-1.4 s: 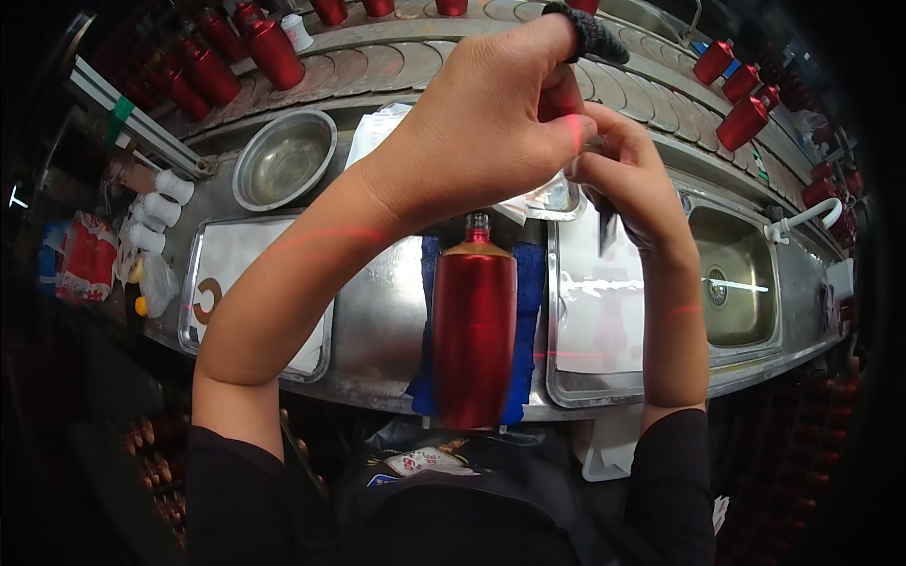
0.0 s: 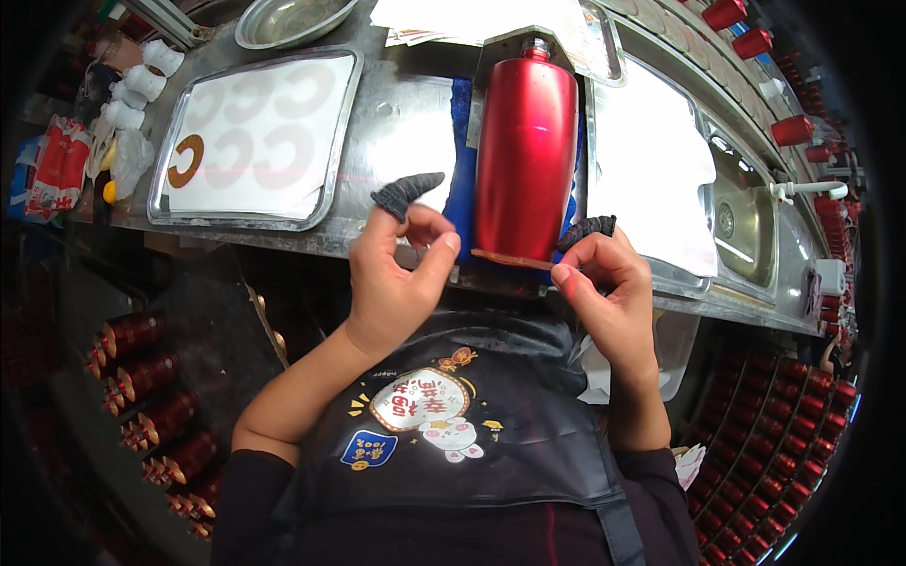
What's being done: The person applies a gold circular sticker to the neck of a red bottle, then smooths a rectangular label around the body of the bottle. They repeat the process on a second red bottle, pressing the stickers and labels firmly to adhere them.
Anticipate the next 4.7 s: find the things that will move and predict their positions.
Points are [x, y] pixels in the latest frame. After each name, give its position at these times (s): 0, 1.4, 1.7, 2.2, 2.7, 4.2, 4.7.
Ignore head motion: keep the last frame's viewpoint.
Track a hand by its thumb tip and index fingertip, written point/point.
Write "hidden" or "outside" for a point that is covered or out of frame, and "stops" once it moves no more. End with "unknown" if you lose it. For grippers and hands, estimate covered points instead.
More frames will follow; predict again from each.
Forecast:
red bottle: [525, 156] [524, 153] [525, 151] [524, 153] [522, 149] [519, 134] [519, 134]
thin gold strip sticker: [512, 260] [525, 257] [528, 256] [520, 255] [524, 254] [519, 247] [519, 241]
left hand: [449, 238]/[435, 181] [487, 243]/[467, 168] [492, 244]/[469, 165] [476, 239]/[460, 168] [489, 240]/[466, 163] [467, 282]/[472, 245] [469, 274]/[465, 256]
right hand: [559, 272]/[567, 277] [564, 271]/[573, 276] [571, 265]/[579, 275] [567, 265]/[578, 276] [569, 264]/[576, 272] [564, 257]/[573, 264] [556, 247]/[567, 255]

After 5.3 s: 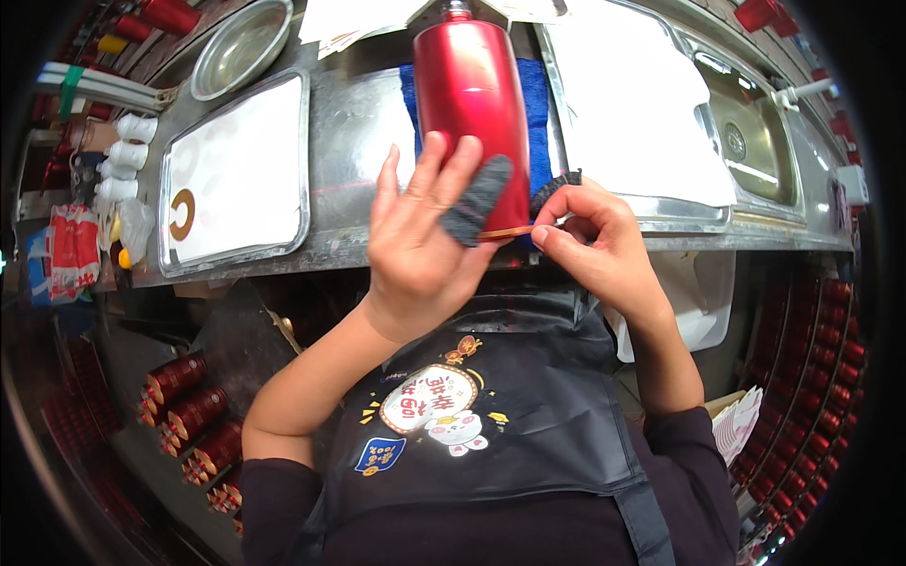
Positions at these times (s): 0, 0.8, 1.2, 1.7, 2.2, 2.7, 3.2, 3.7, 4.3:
left hand: [488, 233]/[496, 173] [454, 266]/[479, 237] [497, 236]/[504, 188] [454, 272]/[451, 235] [488, 260]/[475, 254] [457, 279]/[439, 235] [471, 255]/[486, 231] [459, 270]/[439, 215] [450, 261]/[464, 236]
right hand: [538, 235]/[547, 237] [555, 235]/[567, 238] [543, 236]/[554, 234] [558, 240]/[569, 241] [538, 230]/[549, 229] [551, 244]/[561, 245] [542, 231]/[553, 232] [540, 247]/[548, 245] [550, 235]/[559, 237]

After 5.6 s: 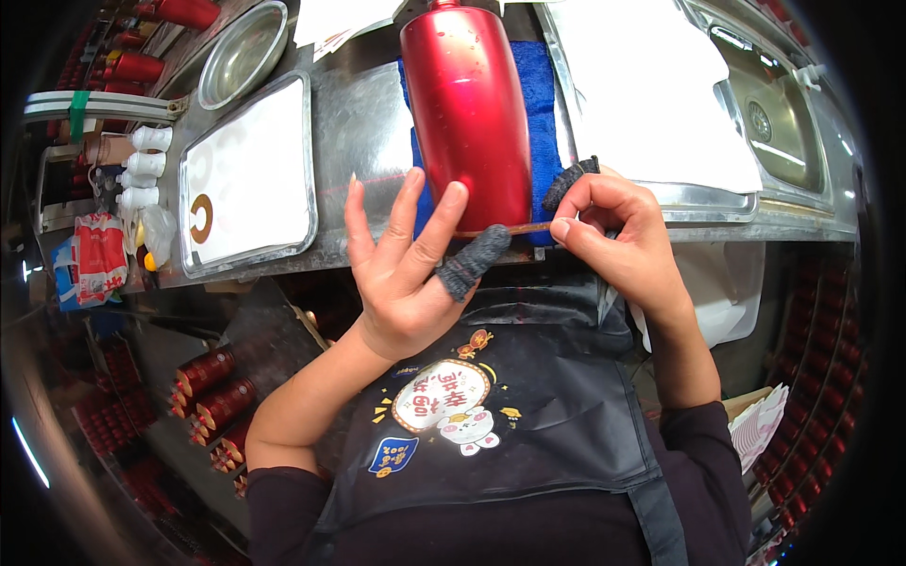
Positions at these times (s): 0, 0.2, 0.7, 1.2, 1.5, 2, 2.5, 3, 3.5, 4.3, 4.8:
thin gold strip sticker: [512, 229] [500, 231] [498, 238] [491, 231] [484, 235] [510, 230] [494, 233] [495, 239] [483, 241] [503, 237] [502, 236]
left hand: [469, 257]/[486, 236] [490, 252]/[502, 233] [460, 271]/[446, 228] [480, 259]/[495, 234] [484, 239]/[454, 178] [460, 268]/[454, 231] [487, 222]/[461, 159] [463, 280]/[441, 235] [462, 283]/[441, 239] [470, 283]/[458, 240] [472, 282]/[457, 240]
right hand: [558, 226]/[567, 232] [548, 230]/[557, 230] [550, 243]/[561, 244] [545, 227]/[556, 231] [538, 235]/[546, 236] [497, 231]/[539, 200] [536, 237]/[536, 198] [464, 235]/[512, 167] [463, 245]/[509, 172] [472, 231]/[517, 164] [480, 235]/[519, 163]

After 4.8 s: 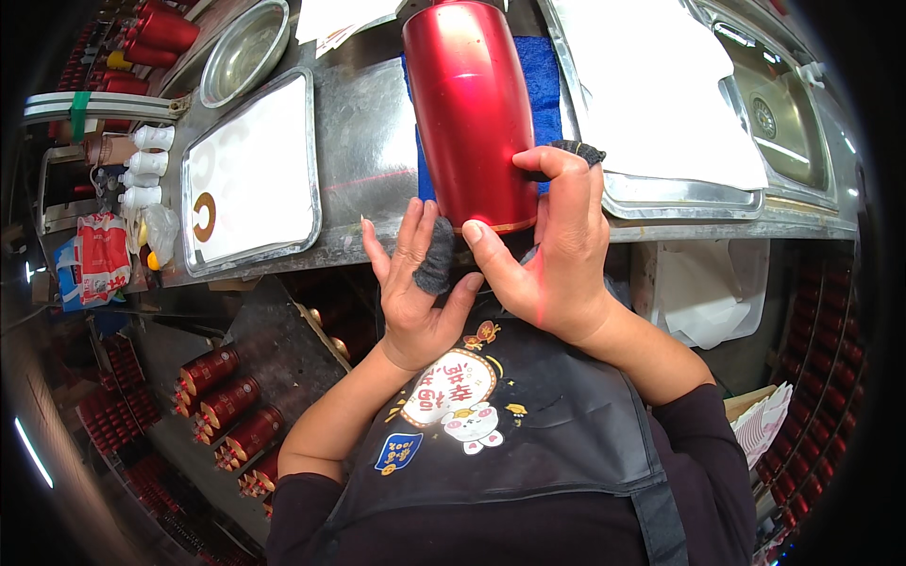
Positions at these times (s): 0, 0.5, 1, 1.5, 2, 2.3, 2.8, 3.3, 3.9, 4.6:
thin gold strip sticker: [505, 228] [503, 227] [506, 227] [477, 231] [478, 227] [494, 226] [480, 226] [493, 231] [478, 227] [512, 225]
dark blue scraper card: hidden hidden hidden [539, 250] [537, 261] [531, 296] [549, 287] hidden hidden hidden
left hand: [475, 275]/[460, 233] [473, 274]/[458, 232] [475, 275]/[458, 234] [470, 271]/[457, 234] [465, 267]/[456, 235] [467, 264]/[469, 229] [472, 261]/[475, 244] [485, 227]/[499, 154] [480, 220]/[430, 148] [509, 219]/[479, 142]
right hand: [482, 226]/[521, 154] [482, 231]/[517, 156] [480, 223]/[517, 155] [498, 216]/[515, 157] [501, 220]/[515, 157] [508, 219]/[521, 157] [542, 204]/[536, 154] [570, 244]/[568, 201] [539, 268]/[533, 227] [512, 270]/[472, 243]

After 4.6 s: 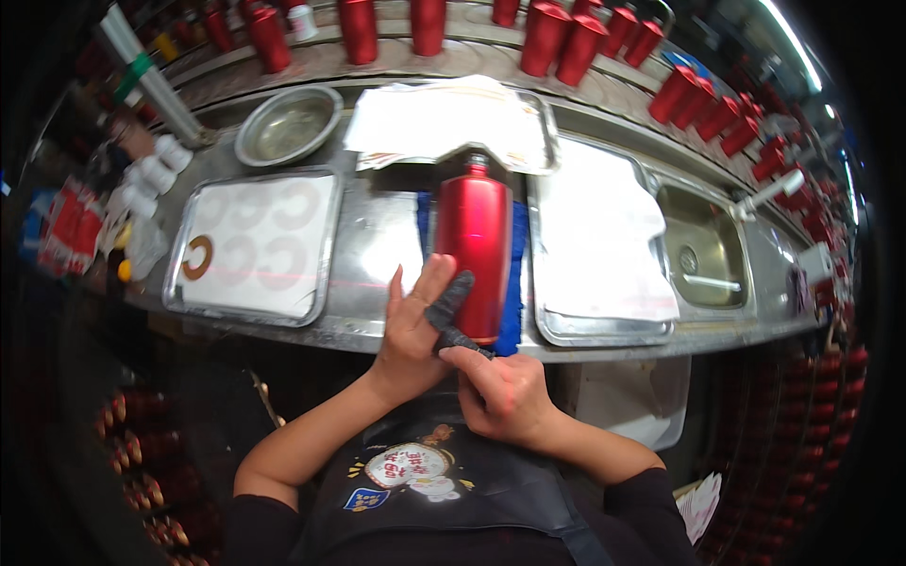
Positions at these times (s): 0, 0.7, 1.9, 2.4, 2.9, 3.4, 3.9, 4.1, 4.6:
thin gold strip sticker: [481, 341] [462, 345] stops
white cover sheet: [446, 119] [446, 119] [471, 81] [670, 167] [718, 408] [643, 399] stops
white cover sheet: [602, 233] [602, 233] [602, 233] [602, 233] [602, 233] [602, 233] [601, 237] [605, 233] [696, 201]
dark blue scraper card: hidden hidden [513, 147] [744, 265] [703, 439] [700, 368] [603, 352] [611, 340] [739, 271]
left hand: [473, 338]/[468, 279] [298, 212]/[292, 211] [466, 115]/[462, 108] [331, 141]/[331, 129] [301, 183]/[307, 175] [312, 224]/[313, 214] [329, 244]/[321, 223] [333, 240]/[327, 222] [323, 241]/[319, 223]
right hand: [471, 376]/[449, 350] [547, 289]/[547, 271] [475, 102]/[483, 123] [737, 186]/[728, 179] [726, 405]/[728, 402] [714, 313]/[718, 306] [564, 316]/[569, 297] [600, 279]/[602, 277] [785, 237]/[786, 241]

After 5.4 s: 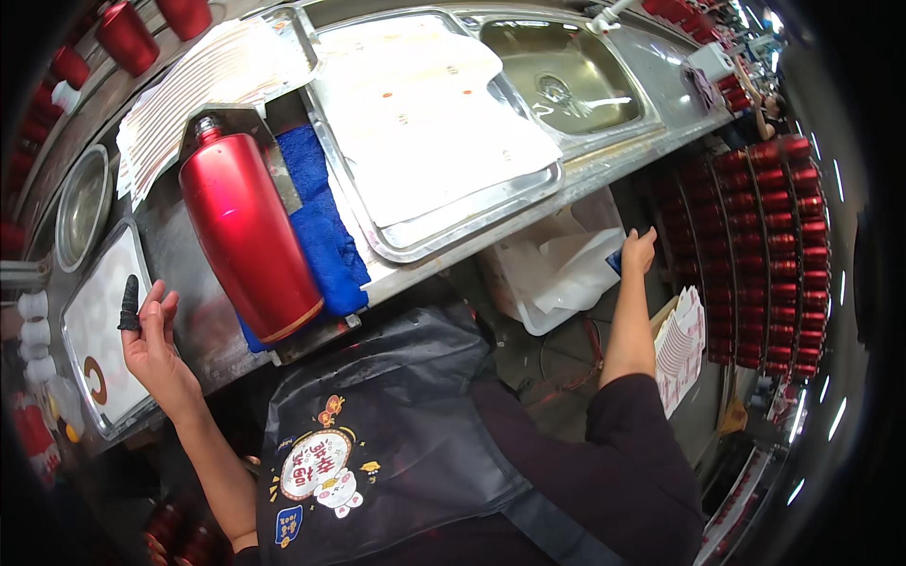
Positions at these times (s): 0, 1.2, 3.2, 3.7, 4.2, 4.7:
red bottle: [249, 233] [249, 233] [249, 233] [251, 229] [259, 232] [269, 231]
thin gold strip sticker: [294, 324] [294, 324] [294, 324] [288, 337] [298, 337] [321, 324]
gold printed label decal: hidden [537, 131] [268, 278] [267, 297] [280, 288] [299, 277]
dark blue scraper card: [616, 262] [593, 151] [398, 336] [393, 347] [406, 320] hidden
left hand: [148, 303]/[147, 288] [177, 300]/[168, 279] [211, 328]/[182, 284] [214, 273]/[176, 220] [258, 263]/[189, 190] [295, 341]/[199, 248]
right hand: [639, 226]/[653, 224] [565, 97]/[573, 101] [327, 256]/[325, 225] [325, 276]/[315, 243] [338, 258]/[327, 232] [309, 289]/[273, 214]

